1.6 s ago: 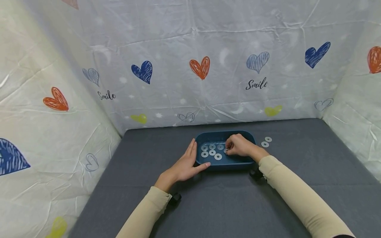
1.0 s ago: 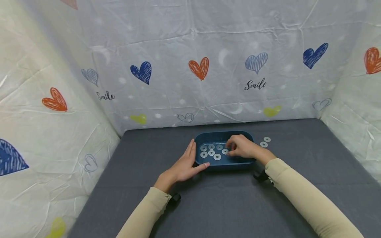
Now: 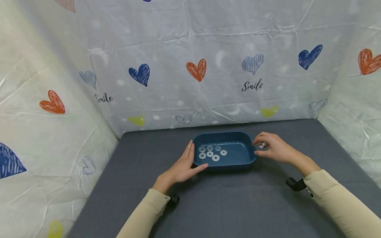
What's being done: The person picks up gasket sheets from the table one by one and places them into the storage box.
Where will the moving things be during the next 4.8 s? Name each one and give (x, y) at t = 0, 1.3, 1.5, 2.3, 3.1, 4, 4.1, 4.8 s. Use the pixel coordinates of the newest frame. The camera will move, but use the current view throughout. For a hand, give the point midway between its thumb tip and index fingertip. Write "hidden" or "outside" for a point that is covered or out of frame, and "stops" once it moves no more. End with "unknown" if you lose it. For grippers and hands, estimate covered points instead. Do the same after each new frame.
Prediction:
silver metal ring gasket: (262, 145) (262, 145) (262, 145) (260, 145) (261, 146) (253, 142) (251, 142) (239, 140)
right hand: (240, 148) (249, 145) (248, 145) (246, 144) (246, 147) (239, 143) (238, 143) (226, 141)

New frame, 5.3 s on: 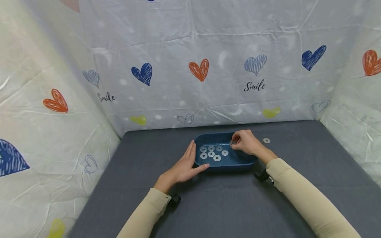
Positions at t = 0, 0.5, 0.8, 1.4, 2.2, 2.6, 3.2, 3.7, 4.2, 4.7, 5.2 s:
right hand: (219, 143) (217, 147) (217, 148) (215, 147) (235, 145) (248, 143) (254, 140) (252, 139) stops

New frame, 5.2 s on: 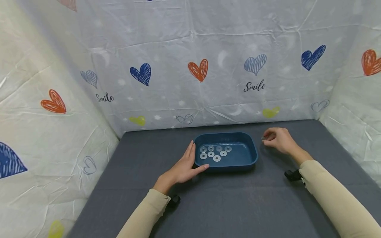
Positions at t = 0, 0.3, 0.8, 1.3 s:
silver metal ring gasket: (264, 138) (262, 138) (250, 141) (237, 148)
right hand: (249, 139) (247, 138) (236, 142) (222, 147)

